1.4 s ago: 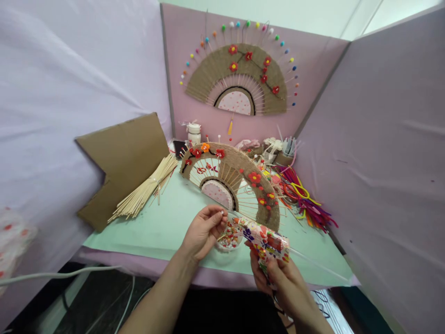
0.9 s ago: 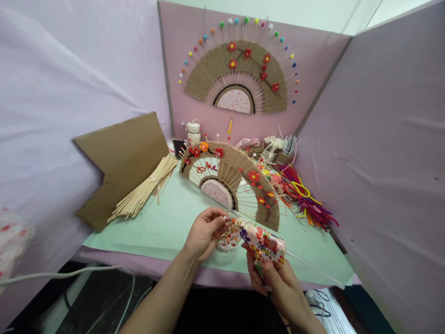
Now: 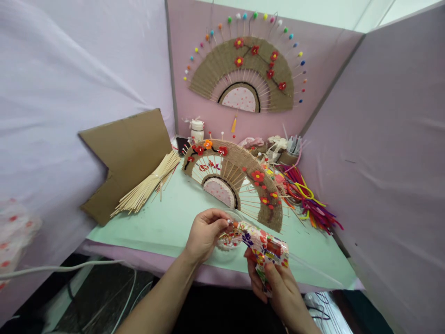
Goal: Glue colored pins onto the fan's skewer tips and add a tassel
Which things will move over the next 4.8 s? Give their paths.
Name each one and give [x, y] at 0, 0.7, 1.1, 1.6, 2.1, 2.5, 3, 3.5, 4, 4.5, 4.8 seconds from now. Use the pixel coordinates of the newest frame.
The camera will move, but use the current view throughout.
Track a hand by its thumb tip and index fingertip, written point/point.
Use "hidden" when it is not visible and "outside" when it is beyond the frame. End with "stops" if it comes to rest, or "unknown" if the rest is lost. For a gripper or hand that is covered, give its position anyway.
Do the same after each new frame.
floral-patterned glue gun: [264, 245] [264, 245] [264, 245] [264, 245] [264, 245] [264, 245] [261, 244] [308, 248] [305, 241] [331, 256] [331, 256]
small white pin bead: [229, 222] [229, 222] [230, 222] [230, 223] [229, 223] [230, 222] [229, 222] [240, 209] hidden hidden hidden
left hand: [233, 221]/[227, 221] [233, 222]/[228, 221] [234, 223]/[228, 222] [233, 222]/[228, 221] [233, 221]/[229, 221] [234, 221]/[229, 221] [233, 221]/[227, 221] [241, 208]/[238, 208] [308, 191]/[303, 194] [303, 191]/[295, 192] [301, 192]/[294, 192]
right hand: [264, 258]/[244, 258] [262, 259]/[246, 262] [260, 258]/[244, 265] [260, 259]/[246, 269] [261, 259]/[248, 269] [260, 259]/[247, 271] [260, 258]/[246, 265] [304, 260]/[281, 249] [309, 250]/[307, 239] [307, 239]/[307, 223] [301, 232]/[300, 219]

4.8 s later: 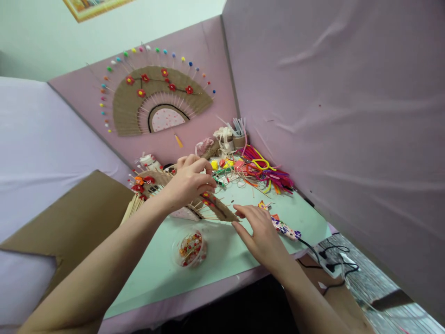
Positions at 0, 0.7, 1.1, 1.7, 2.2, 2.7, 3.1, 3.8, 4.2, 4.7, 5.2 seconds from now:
cardboard and skewer fan with red and orange flowers: [167, 182] [167, 182] [167, 182] [167, 182] [167, 182] [167, 182] [167, 182] [167, 182] [170, 192] [167, 194] [166, 194]
left hand: [216, 186]/[215, 188] [217, 188]/[214, 188] [219, 188]/[217, 189] [217, 188]/[216, 188] [213, 189]/[220, 188] [213, 189]/[218, 190] [211, 188]/[217, 192] [199, 187]/[209, 186] [204, 200]/[207, 198] [206, 198]/[209, 197] [208, 199]/[210, 197]
right hand: [236, 222]/[233, 208] [230, 194]/[226, 188] [223, 186]/[224, 176] [220, 188]/[222, 176] [214, 193]/[220, 173] [212, 191]/[223, 172] [214, 191]/[224, 173] [215, 191]/[220, 176] [215, 194]/[217, 191] stops

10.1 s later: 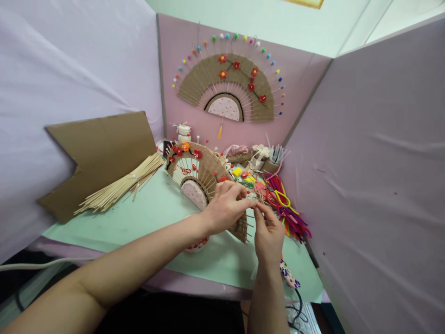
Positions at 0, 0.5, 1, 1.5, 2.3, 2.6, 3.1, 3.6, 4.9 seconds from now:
right hand: [256, 209]/[251, 203] [255, 208]/[251, 202] [254, 207]/[255, 207] [257, 208]/[255, 206] [259, 203]/[255, 202] [257, 203]/[254, 202] [256, 204]/[254, 203] [260, 206]/[272, 196] [255, 203]/[269, 196]

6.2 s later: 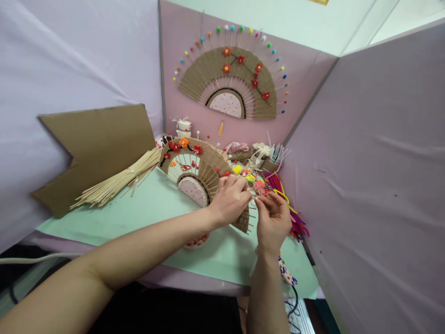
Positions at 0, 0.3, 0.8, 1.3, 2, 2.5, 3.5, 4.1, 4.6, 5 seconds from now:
left hand: [253, 198]/[247, 201] [253, 198]/[250, 199] [254, 198]/[249, 199] [254, 198]/[248, 200] [253, 199]/[248, 200] [253, 199]/[248, 200] [250, 198]/[256, 196] stops

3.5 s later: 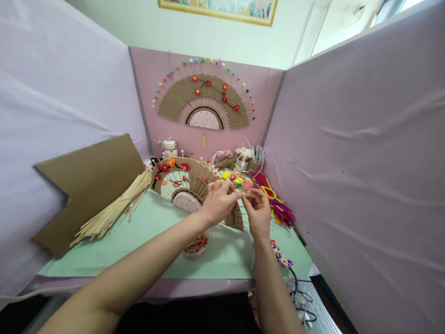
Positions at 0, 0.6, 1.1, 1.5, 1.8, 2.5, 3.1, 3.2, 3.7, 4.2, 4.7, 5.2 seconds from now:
small white pin bead: hidden hidden hidden hidden hidden hidden hidden hidden hidden [195, 225] [192, 226] [204, 229]
left hand: [237, 199]/[242, 196] [237, 198]/[246, 195] [237, 199]/[244, 196] [238, 201]/[244, 196] [237, 201]/[243, 197] [237, 201]/[244, 196] [238, 202]/[244, 198] [243, 206]/[244, 202] [233, 228]/[228, 221] [195, 217]/[198, 226] [190, 224]/[193, 226] [203, 229]/[207, 230]
right hand: [243, 197]/[252, 190] [244, 196]/[251, 189] [245, 197]/[253, 189] [245, 198]/[251, 191] [245, 199]/[250, 191] [247, 199]/[252, 193] [252, 197]/[257, 194] [256, 203]/[262, 197] [237, 224]/[239, 214] [222, 223]/[220, 231] [207, 226]/[209, 230] [231, 229]/[235, 253]

